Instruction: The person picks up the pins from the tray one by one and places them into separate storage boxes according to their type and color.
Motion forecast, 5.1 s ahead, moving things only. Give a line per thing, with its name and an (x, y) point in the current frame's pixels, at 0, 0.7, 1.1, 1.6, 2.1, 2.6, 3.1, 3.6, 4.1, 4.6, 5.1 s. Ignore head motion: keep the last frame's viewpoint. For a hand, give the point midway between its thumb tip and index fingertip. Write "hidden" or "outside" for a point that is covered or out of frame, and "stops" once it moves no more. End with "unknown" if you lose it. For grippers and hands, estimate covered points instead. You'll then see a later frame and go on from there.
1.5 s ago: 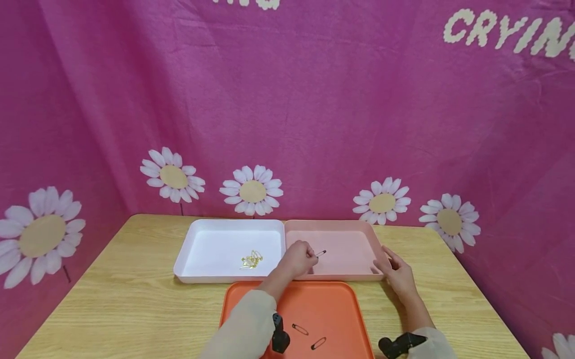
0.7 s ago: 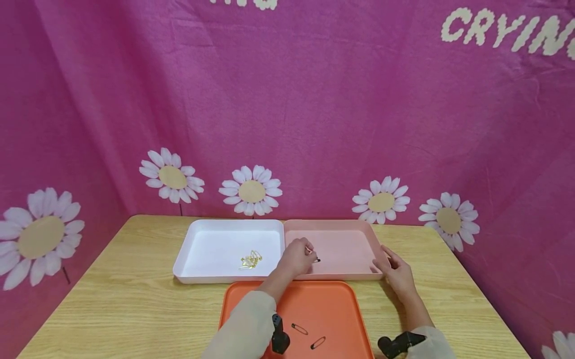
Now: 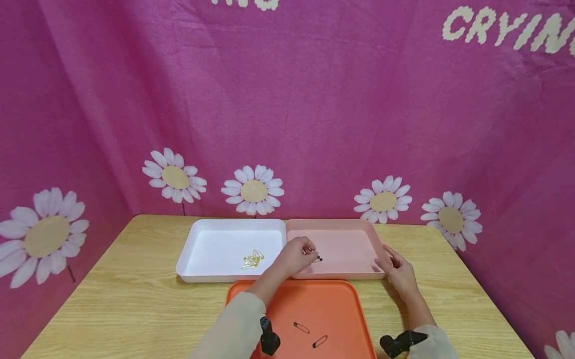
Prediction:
black safety pin: (302, 327) (302, 327) (302, 327) (302, 327) (302, 327) (303, 325) (302, 314) (307, 272) (313, 257) (316, 254) (318, 255)
left hand: (318, 250) (314, 261) (309, 275) (300, 302) (299, 316) (298, 318) (298, 309) (301, 270) (307, 257) (312, 253) (316, 255)

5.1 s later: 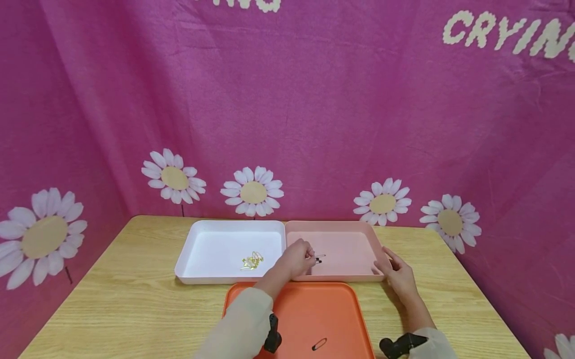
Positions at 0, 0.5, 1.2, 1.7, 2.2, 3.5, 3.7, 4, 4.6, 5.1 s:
black safety pin: (319, 344) (319, 344) (319, 344) (319, 344) (319, 344) (319, 344) (320, 344) (320, 344) (318, 346) (312, 329)
left hand: (315, 257) (316, 256) (322, 259) (320, 263) (317, 269) (316, 331) (316, 337) (315, 335) (311, 338) (307, 324)

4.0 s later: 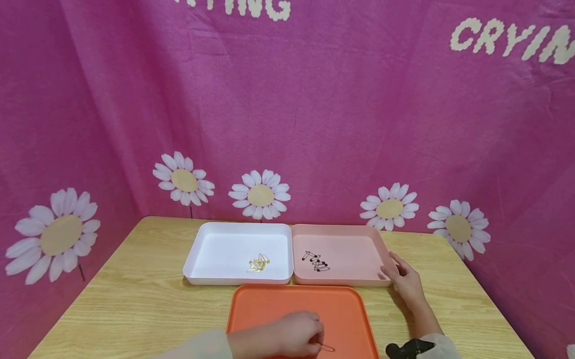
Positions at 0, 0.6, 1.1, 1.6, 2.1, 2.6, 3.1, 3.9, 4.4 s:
black safety pin: (326, 347) (323, 349) (318, 332) (309, 291) (305, 266) (312, 253) (316, 251) (318, 252) (314, 258)
left hand: (320, 339) (317, 341) (313, 327) (303, 288) (299, 265) (308, 255) (313, 252) stops

